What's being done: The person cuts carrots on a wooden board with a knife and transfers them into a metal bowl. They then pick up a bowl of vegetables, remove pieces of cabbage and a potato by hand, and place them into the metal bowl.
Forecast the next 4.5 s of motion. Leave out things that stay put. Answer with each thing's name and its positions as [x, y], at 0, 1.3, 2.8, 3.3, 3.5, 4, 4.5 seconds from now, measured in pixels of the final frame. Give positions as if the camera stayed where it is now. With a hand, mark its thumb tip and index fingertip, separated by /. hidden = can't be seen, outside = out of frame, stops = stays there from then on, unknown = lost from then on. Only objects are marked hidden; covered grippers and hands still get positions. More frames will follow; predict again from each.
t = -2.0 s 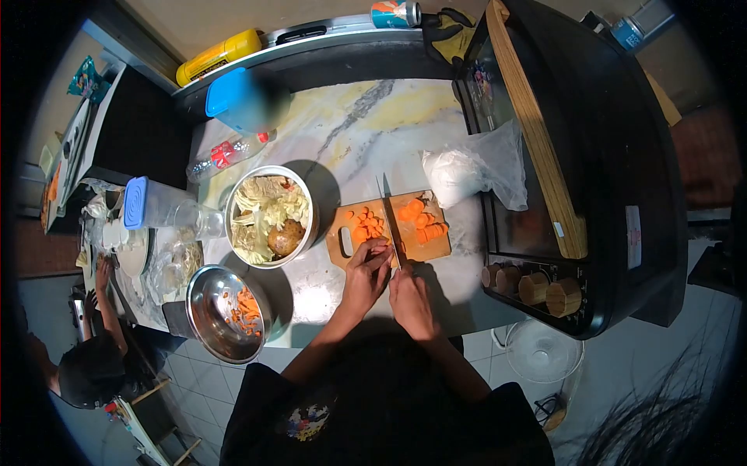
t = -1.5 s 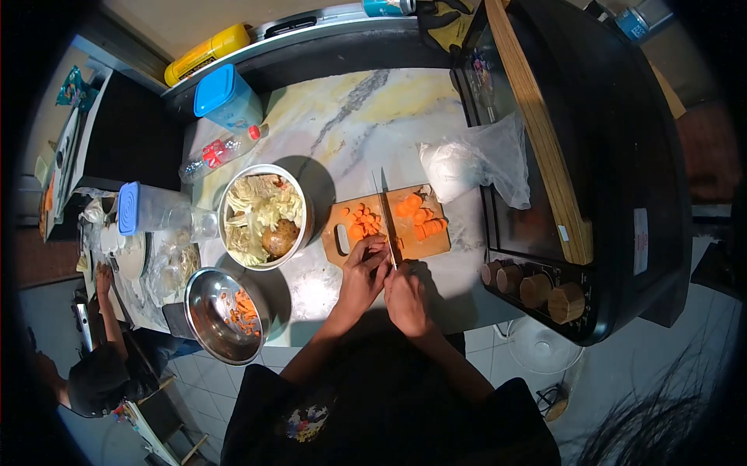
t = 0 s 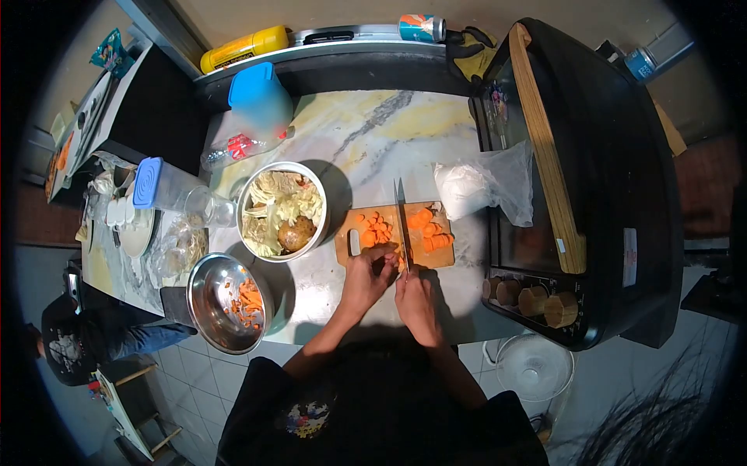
kitchen knife: [404, 228] [403, 228] [400, 232] [401, 230] [404, 230] [419, 230] [417, 241]
right hand: [398, 275]/[406, 273] [400, 275]/[406, 269] [396, 281]/[403, 283] [398, 277]/[403, 282] [403, 276]/[405, 281] [417, 274]/[421, 275] [418, 283]/[423, 283]

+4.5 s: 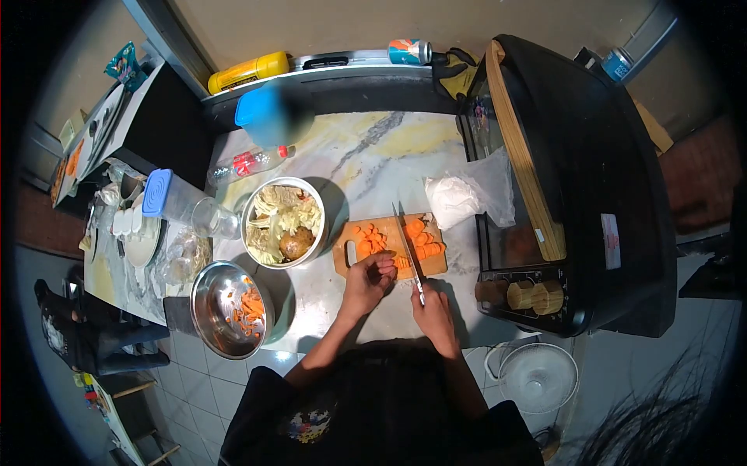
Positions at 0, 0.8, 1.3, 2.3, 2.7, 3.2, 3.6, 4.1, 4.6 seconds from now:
kitchen knife: [411, 250] [403, 250] [403, 249] [404, 247] [407, 247] [407, 251] [398, 250] stops
bunch of pale cabbage leaves: [282, 207] [282, 207] [282, 207] [282, 207] [281, 209] [285, 207] [284, 205] [292, 202] [260, 199]
left hand: [391, 273]/[390, 257] [396, 269]/[395, 256] [395, 272]/[396, 257] [315, 266]/[308, 248] [281, 221]/[254, 196] [279, 207]/[258, 186] [282, 206]/[258, 187] [291, 202]/[274, 187] [250, 190]/[236, 181]

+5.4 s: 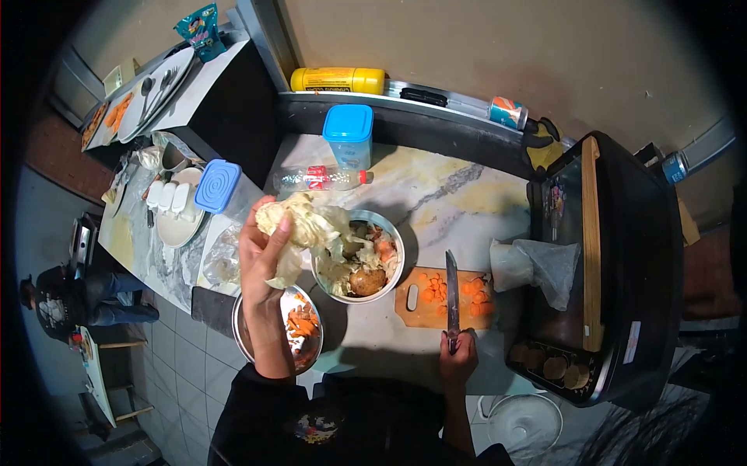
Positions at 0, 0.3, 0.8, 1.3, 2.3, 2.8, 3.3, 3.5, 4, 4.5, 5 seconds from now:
bunch of pale cabbage leaves: [298, 225] [294, 231] [310, 258] [327, 268] [305, 258] [299, 264] [314, 273] [313, 276] [313, 274] [290, 269] [290, 269]
large brown potato: [353, 242] [353, 242] [353, 242] [341, 231] [322, 245] [327, 236] [333, 237] [342, 251] [368, 272] [375, 276] [360, 267]
left hand: [288, 220]/[278, 197] [276, 224]/[265, 202] [303, 255]/[284, 235] [343, 286]/[328, 269] [336, 286]/[322, 271] [336, 290]/[320, 276] [329, 265]/[315, 244] [325, 268]/[303, 240] [355, 315]/[358, 276] [355, 296]/[341, 256] [341, 261]/[342, 247]
right hand: [443, 337]/[456, 339] [448, 333]/[461, 339] [444, 321]/[457, 319] [358, 239]/[365, 223] [343, 264]/[341, 236] [344, 260]/[354, 232] [347, 264]/[367, 231] [350, 277]/[373, 243] [371, 284]/[398, 262] [374, 290]/[404, 266] [356, 280]/[383, 257]

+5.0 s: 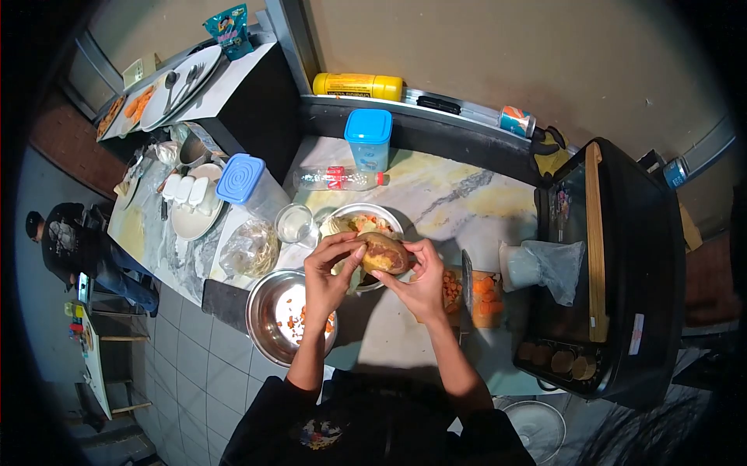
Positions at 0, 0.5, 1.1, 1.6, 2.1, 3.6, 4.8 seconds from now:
large brown potato: [383, 254] [380, 254] [372, 255] [355, 245] [353, 238] [351, 232] [351, 230]
left hand: [361, 252]/[363, 239] [346, 237]/[347, 225] [348, 243]/[365, 233] [324, 235]/[357, 232] [323, 231]/[356, 229] [331, 226]/[348, 225] [328, 223]/[358, 228]
right hand: [375, 271]/[401, 250] [380, 274]/[402, 246] [370, 273]/[387, 237] [366, 263]/[377, 236] [366, 251]/[373, 244] [368, 240]/[367, 230] [365, 236]/[368, 235]

